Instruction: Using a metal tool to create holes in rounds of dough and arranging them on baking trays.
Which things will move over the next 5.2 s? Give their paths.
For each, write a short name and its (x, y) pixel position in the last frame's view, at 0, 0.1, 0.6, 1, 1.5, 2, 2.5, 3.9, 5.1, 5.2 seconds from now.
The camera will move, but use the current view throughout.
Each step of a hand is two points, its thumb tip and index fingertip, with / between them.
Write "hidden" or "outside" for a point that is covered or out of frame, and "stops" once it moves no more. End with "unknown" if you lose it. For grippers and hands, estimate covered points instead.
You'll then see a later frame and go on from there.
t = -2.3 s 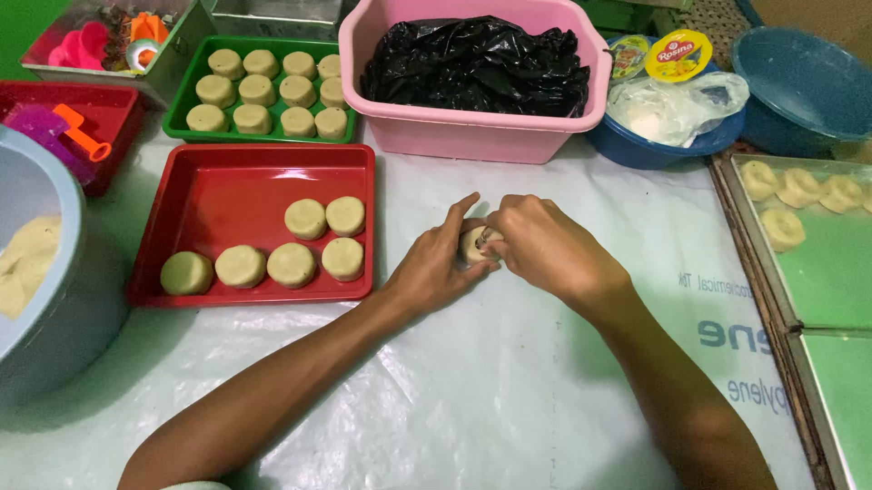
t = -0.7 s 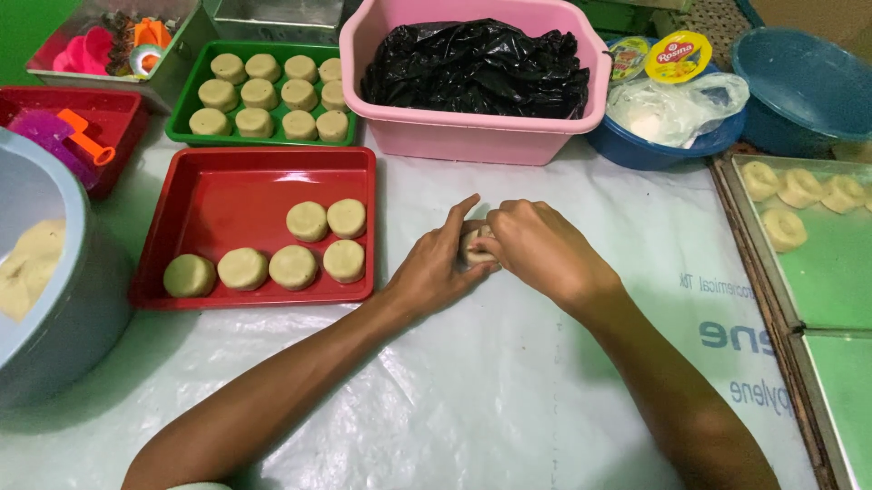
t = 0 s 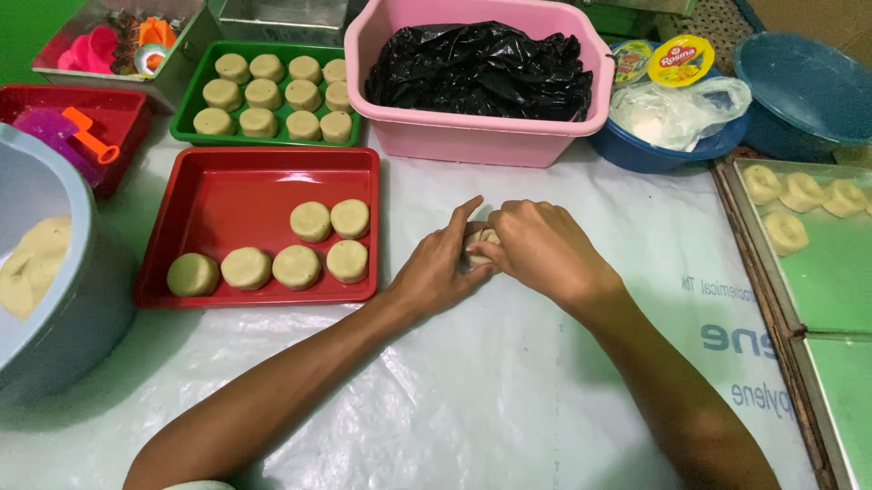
metal piping tip: (486, 240) (488, 242) (487, 239) (486, 241) (489, 241) (508, 242) (514, 242) (515, 273) stops
left hand: (487, 271)/(482, 199) (488, 268)/(480, 199) (489, 271)/(482, 199) (489, 271)/(483, 199) (489, 273)/(482, 204) (491, 270)/(482, 250) (494, 270)/(484, 251) (480, 243)/(475, 223) (466, 238)/(465, 212) (467, 238)/(465, 212)
right hand: (483, 250)/(499, 241) (485, 270)/(486, 236) (487, 251)/(503, 243) (491, 255)/(494, 243) (495, 253)/(505, 242) (507, 250)/(529, 242) (513, 254)/(531, 243) (525, 247)/(528, 241) (494, 244)/(504, 235) (492, 244)/(503, 235)

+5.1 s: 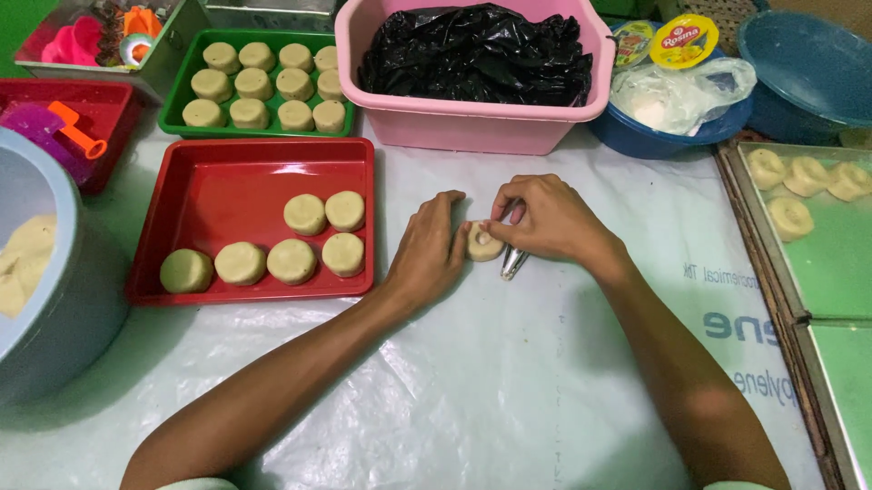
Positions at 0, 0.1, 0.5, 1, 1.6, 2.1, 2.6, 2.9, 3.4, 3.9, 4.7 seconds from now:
round of dough: (484, 241) (483, 241) (483, 240) (483, 240) (484, 239) (485, 239) (483, 238) (482, 224) (660, 157) (843, 215) (817, 223)
left hand: (462, 226)/(462, 199) (464, 225)/(461, 199) (462, 226)/(460, 199) (464, 227)/(461, 200) (464, 226)/(463, 199) (469, 227)/(470, 223) (471, 227)/(462, 191) (474, 219)/(450, 173) (561, 250)/(559, 212) (683, 363)/(684, 321) (648, 356)/(652, 316)
right hand: (491, 230)/(501, 222) (489, 231)/(500, 222) (500, 224)/(503, 222) (488, 224)/(498, 219) (495, 243)/(504, 213) (503, 226)/(503, 225) (503, 233)/(488, 228) (494, 233)/(483, 215) (708, 154)/(682, 135) outside/(870, 201) outside/(869, 211)

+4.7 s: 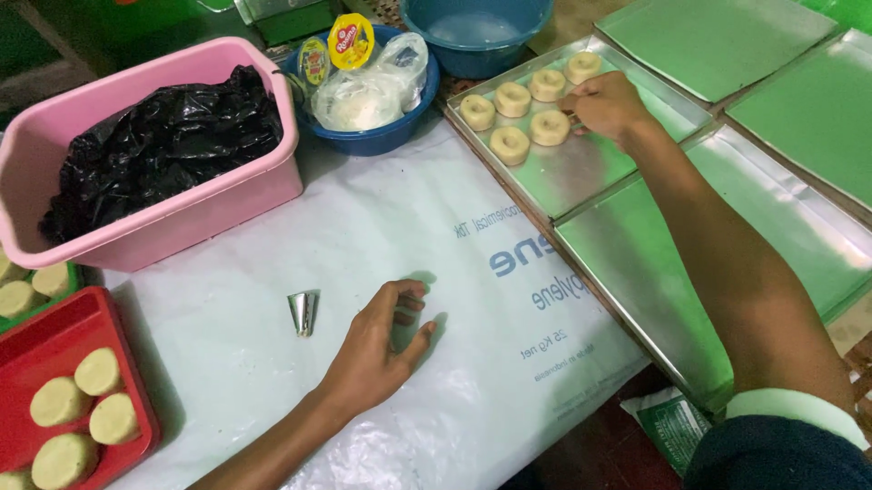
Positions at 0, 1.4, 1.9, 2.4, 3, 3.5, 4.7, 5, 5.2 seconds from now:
metal piping tip: (302, 312) (302, 312) (302, 312) (302, 312) (302, 312) (302, 312) (237, 267) (227, 266) (218, 278)
round of dough: (59, 402) (59, 402) (29, 405) (52, 404) (138, 302) (241, 304) stops
left hand: (431, 333)/(422, 296) (216, 375)/(195, 352) (207, 371)/(207, 388) (205, 371)/(207, 385) (189, 364)/(175, 349) (242, 341)/(191, 297) (242, 322)/(213, 287) stops
right hand: (561, 102)/(563, 109) (72, 389)/(49, 383) (35, 428)/(13, 400) (46, 425)/(39, 407) (118, 303)/(109, 271) (236, 302)/(222, 290) (222, 280)/(220, 273) (214, 281)/(211, 272) (205, 295)/(208, 285)

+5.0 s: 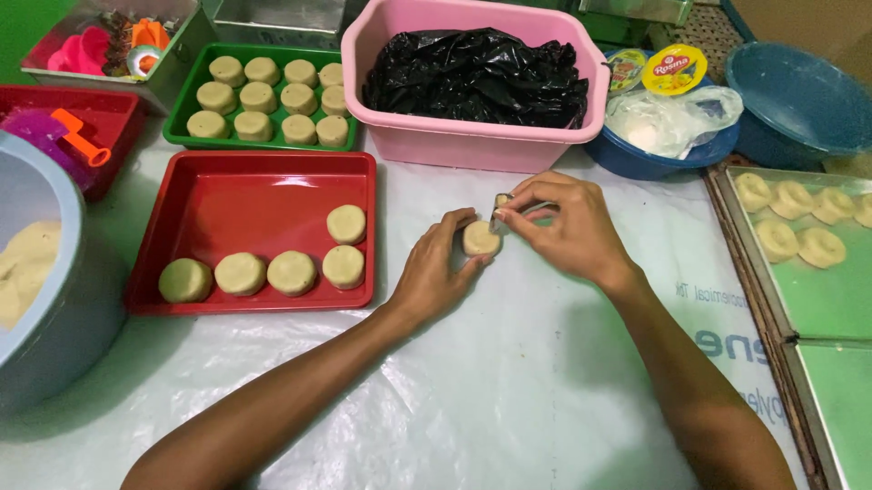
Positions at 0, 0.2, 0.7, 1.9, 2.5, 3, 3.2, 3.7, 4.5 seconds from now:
metal piping tip: (500, 208) (486, 214) (490, 218) (483, 230) stops
right hand: (504, 218)/(509, 210) (490, 225)/(498, 218) (501, 228)/(493, 203) (514, 232)/(479, 229) (504, 241)/(487, 245) (492, 238)/(505, 241) (479, 237)/(505, 236) (499, 234)/(505, 240) (501, 237)/(489, 228)

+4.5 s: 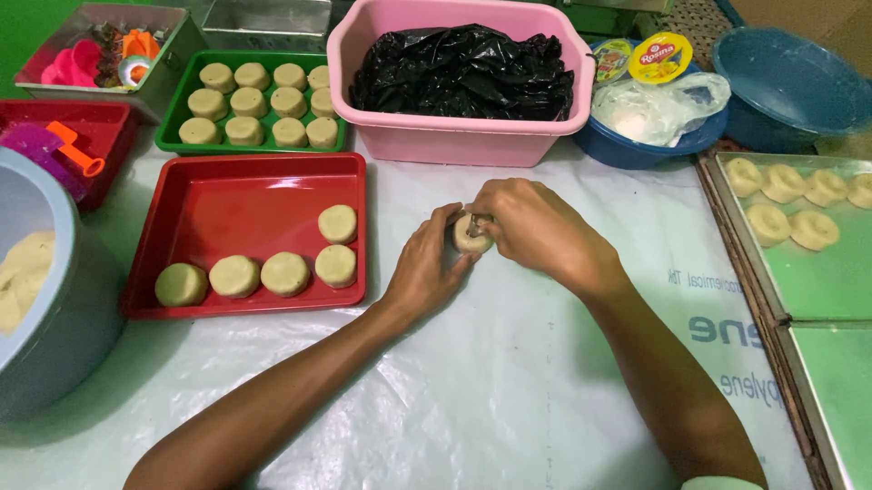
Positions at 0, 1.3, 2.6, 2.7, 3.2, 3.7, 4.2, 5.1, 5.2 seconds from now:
metal piping tip: (477, 225) (471, 224) (474, 227) (475, 226) (478, 222) (476, 225) (475, 225) (508, 236) (507, 236)
left hand: (471, 258)/(460, 210) (469, 260)/(455, 202) (471, 260)/(458, 201) (472, 261)/(458, 203) (475, 260)/(466, 213) (474, 260)/(462, 211) (474, 261)/(463, 213) (483, 257)/(473, 241) (483, 257)/(472, 242)
right hand: (493, 231)/(480, 223) (469, 235)/(481, 228) (475, 235)/(479, 229) (478, 234)/(484, 227) (480, 229)/(501, 225) (482, 235)/(485, 228) (475, 236)/(491, 230) (502, 249)/(521, 242) (502, 248)/(520, 243)

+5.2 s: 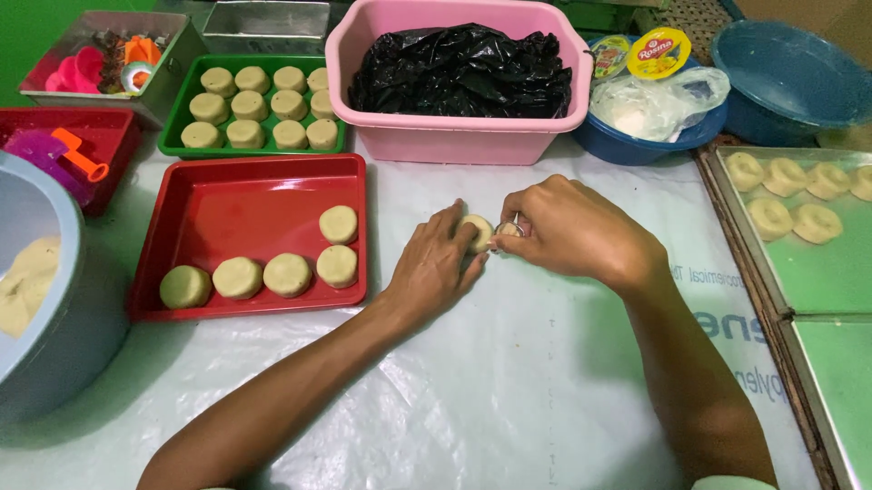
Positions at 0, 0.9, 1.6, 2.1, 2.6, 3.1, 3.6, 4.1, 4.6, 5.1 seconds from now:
metal piping tip: (507, 233) (503, 255) (499, 259) (496, 285) stops
round of dough: (474, 233) (477, 235) (473, 233) (473, 238) (475, 239) (481, 206) (789, 176) outside outside (863, 238)
left hand: (483, 254)/(472, 239) (480, 258)/(471, 238) (478, 259)/(470, 240) (463, 239)/(455, 228) (464, 238)/(457, 214) (463, 209)/(431, 173) (653, 344)/(648, 309) (785, 450)/(789, 414) (772, 452)/(774, 407) (722, 436)/(720, 389)
right hand: (501, 244)/(519, 239) (504, 259)/(519, 260) (508, 269)/(508, 261) (500, 221)/(494, 220) (482, 237)/(479, 223) (482, 193)/(473, 185) (817, 158)/(797, 141) outside outside outside

